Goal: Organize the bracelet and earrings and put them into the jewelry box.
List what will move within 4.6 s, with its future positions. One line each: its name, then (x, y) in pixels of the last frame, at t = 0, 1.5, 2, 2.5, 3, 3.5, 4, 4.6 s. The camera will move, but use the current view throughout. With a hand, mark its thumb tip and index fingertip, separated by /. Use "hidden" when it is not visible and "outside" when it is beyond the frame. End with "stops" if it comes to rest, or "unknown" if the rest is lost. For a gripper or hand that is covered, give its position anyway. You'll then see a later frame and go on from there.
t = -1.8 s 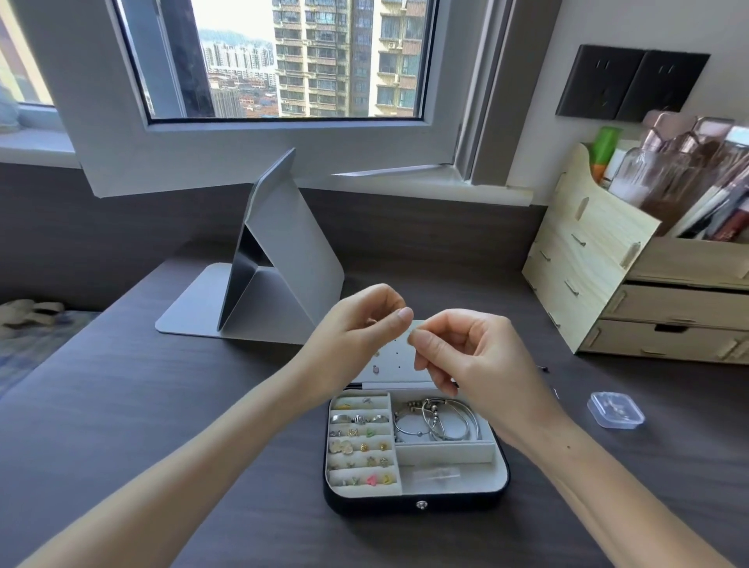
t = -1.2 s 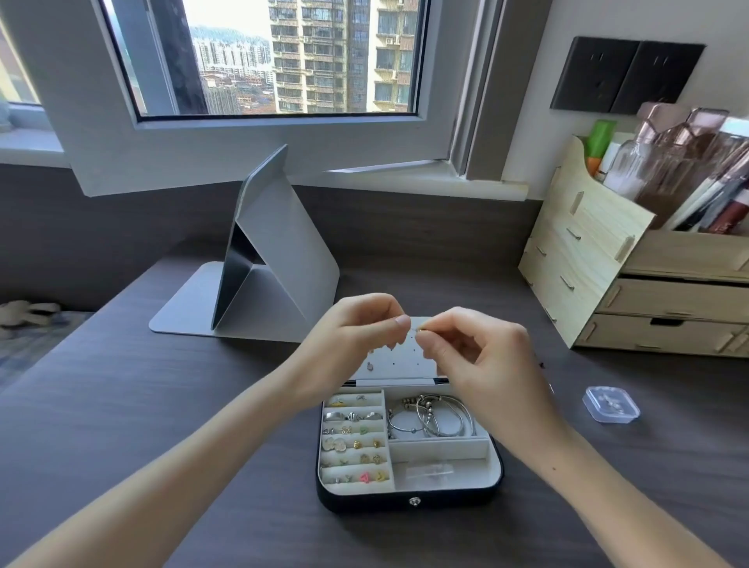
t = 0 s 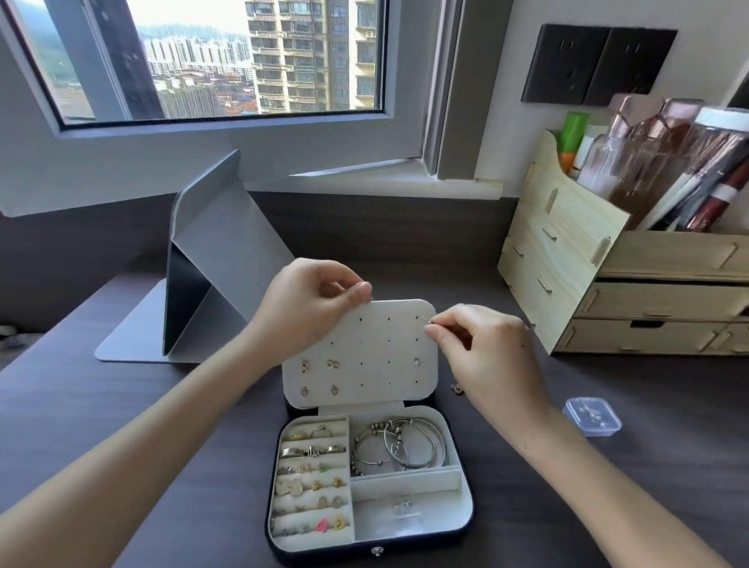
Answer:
white perforated earring panel of the jewelry box: (360, 354) (366, 400) stops
left hand: (370, 283)/(371, 298) (438, 374)/(418, 395) (437, 380)/(436, 405) (437, 380)/(425, 395) (439, 380)/(425, 394) (440, 385)/(449, 389) (464, 372)/(447, 386) (448, 384)/(444, 381)
right hand: (428, 325)/(432, 332) (433, 404)/(446, 395) unknown

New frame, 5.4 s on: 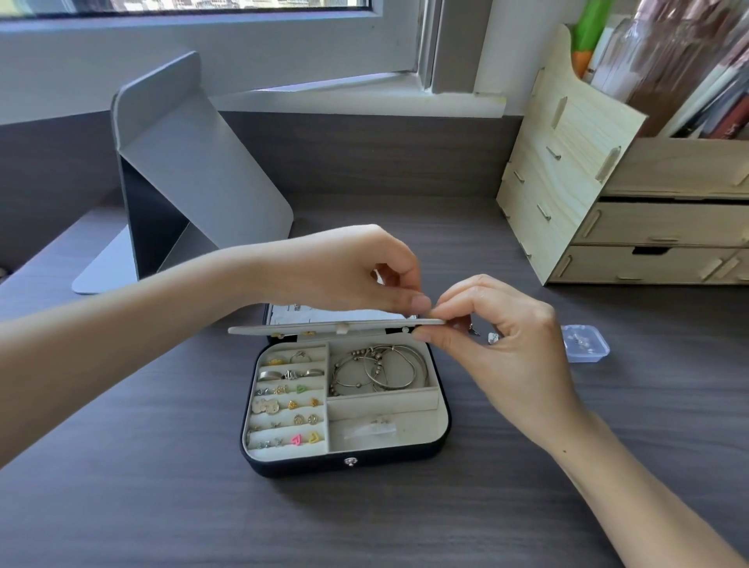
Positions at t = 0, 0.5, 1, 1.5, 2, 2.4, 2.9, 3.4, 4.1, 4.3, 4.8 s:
white perforated earring panel of the jewelry box: (337, 327) (337, 327) (336, 321) (342, 292) (336, 283) stops
red stud earring: hidden hidden hidden (506, 303) (456, 229) (394, 206) (388, 202) (386, 203) (387, 205) (386, 208) (409, 275)
left hand: (438, 309)/(418, 313) (425, 309)/(428, 311) (423, 294)/(418, 289) (412, 231)/(398, 224) (400, 198)/(415, 203) (397, 199)/(396, 220) (395, 191)/(396, 223) (387, 178)/(377, 223) (392, 194)/(389, 217) (384, 205)/(384, 221) (379, 193)/(372, 210)
right hand: (414, 329)/(428, 321) (414, 328)/(428, 323) (412, 291)/(423, 287) (526, 284)/(517, 279) (463, 232)/(455, 238) (389, 206)/(405, 199) (392, 200)/(408, 193) (388, 201)/(401, 197) (385, 204)/(403, 201) (385, 206)/(403, 202) (407, 282)/(406, 277)

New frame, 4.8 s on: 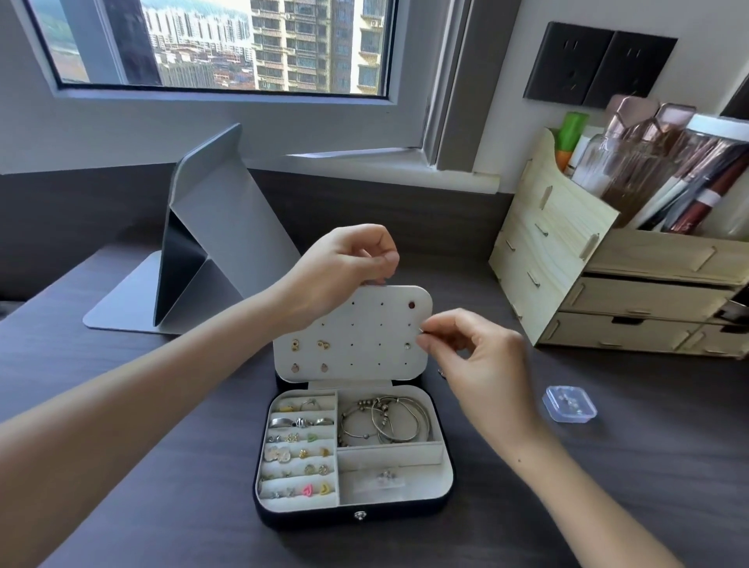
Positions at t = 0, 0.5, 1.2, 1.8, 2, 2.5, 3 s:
white perforated earring panel of the jewelry box: (352, 335) (351, 335) (352, 384) (345, 392) stops
left hand: (397, 257)/(393, 273) (395, 261)/(390, 274) (404, 360)/(397, 364) (410, 374)/(410, 385) stops
right hand: (417, 337)/(417, 333) (405, 329)/(411, 333) (416, 390)/(436, 382) (419, 388)/(433, 385) stops

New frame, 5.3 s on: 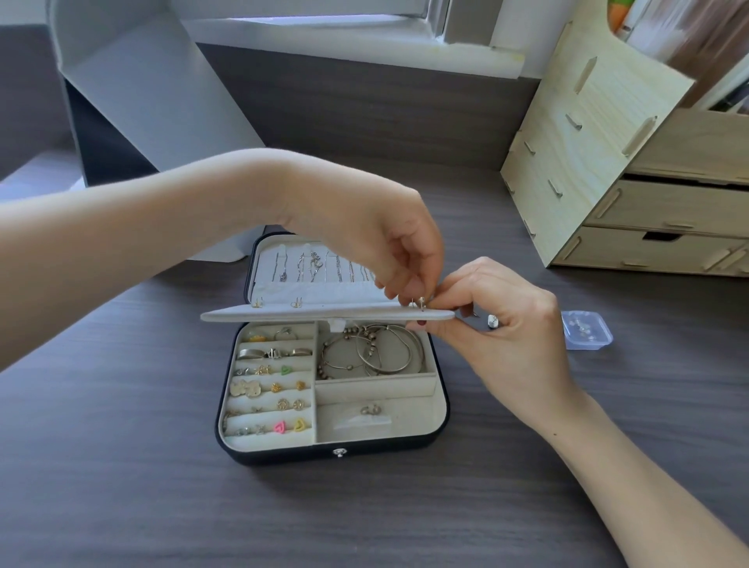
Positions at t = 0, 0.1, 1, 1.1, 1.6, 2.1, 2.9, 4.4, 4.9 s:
white perforated earring panel of the jewelry box: hidden (328, 310) (329, 314) (329, 313) (330, 314) (330, 250) (322, 247) (245, 248) (245, 248)
black stud earring: hidden hidden hidden hidden hidden hidden hidden (336, 187) (363, 204)
left hand: (418, 297)/(420, 297) (423, 297)/(431, 301) (424, 306)/(411, 299) (391, 300)/(407, 289) (419, 300)/(417, 306) (364, 205)/(377, 206) (338, 210)/(351, 194) (330, 200)/(325, 210) (305, 165)/(308, 193)

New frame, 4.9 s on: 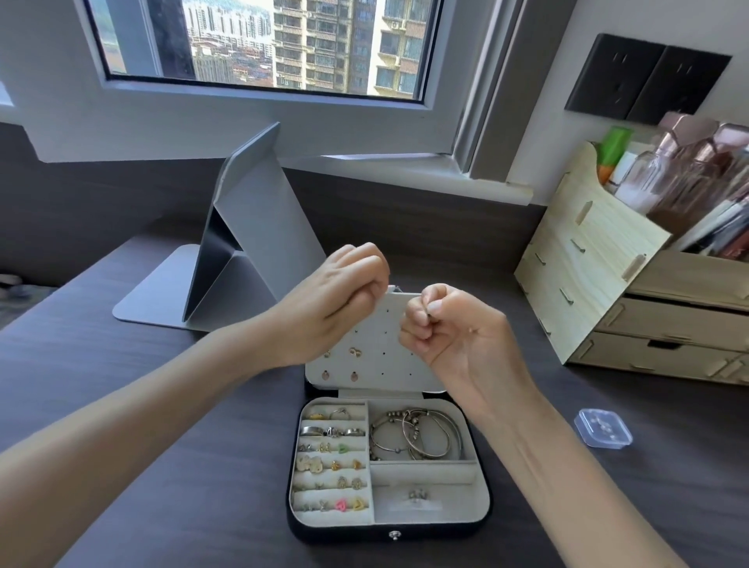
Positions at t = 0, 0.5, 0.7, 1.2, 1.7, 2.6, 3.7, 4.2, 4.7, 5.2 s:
white perforated earring panel of the jewelry box: (377, 347) (377, 347) (377, 347) (364, 350) (375, 383) (383, 388) (382, 391) (383, 393) (384, 393) (409, 375)
black stud earring: (428, 314) (394, 316) (393, 315) (391, 321) (396, 382) (398, 392) (397, 396) (399, 397) (399, 398) hidden
left hand: (382, 280)/(379, 298) (381, 265)/(377, 279) (380, 262)/(376, 278) (376, 271)/(373, 290) (385, 348)/(388, 356) (405, 374)/(409, 384) (402, 388)/(398, 390) (410, 373)/(405, 375) (410, 377)/(409, 384) (407, 371)/(410, 356)
right hand: (425, 317)/(428, 315) (396, 321)/(390, 321) (399, 316)/(391, 318) (395, 321)/(405, 315) (396, 368)/(412, 365) (400, 374)/(411, 374) (398, 375)/(412, 374) (400, 375)/(414, 374) (399, 372)/(414, 376) (411, 355)/(427, 338)

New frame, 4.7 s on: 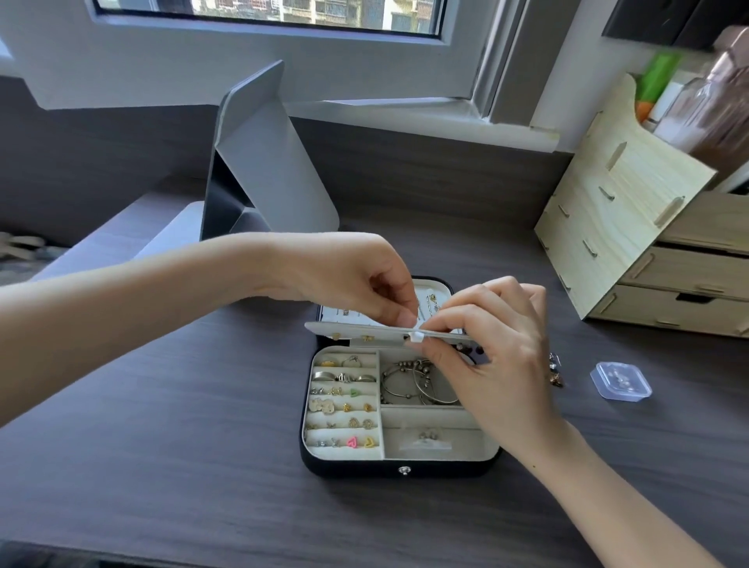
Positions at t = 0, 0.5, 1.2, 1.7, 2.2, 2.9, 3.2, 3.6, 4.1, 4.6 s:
white perforated earring panel of the jewelry box: (392, 335) (417, 318) (404, 299) (398, 300) stops
black stud earring: (407, 338) hidden hidden (417, 283) stops
black stud earring: hidden hidden hidden (435, 237) (427, 256) (423, 245) (461, 256) (441, 294) (439, 288) (433, 294)
left hand: (420, 324)/(419, 331) (417, 319)/(421, 303) (419, 271)/(434, 236) (437, 244)/(437, 251) (435, 261)/(427, 267) (416, 225)/(415, 237) (430, 242)/(422, 249) (421, 247)/(418, 250) (425, 247)/(420, 249) (429, 256)/(423, 259)
right hand: (409, 318)/(424, 323) (421, 302)/(438, 286) (524, 316)/(528, 318) (427, 241)/(429, 229) (420, 257)/(424, 251) (419, 243)/(424, 251) (459, 257)/(463, 271) (435, 290)/(449, 295) (432, 282)/(449, 293) (430, 281)/(463, 280)

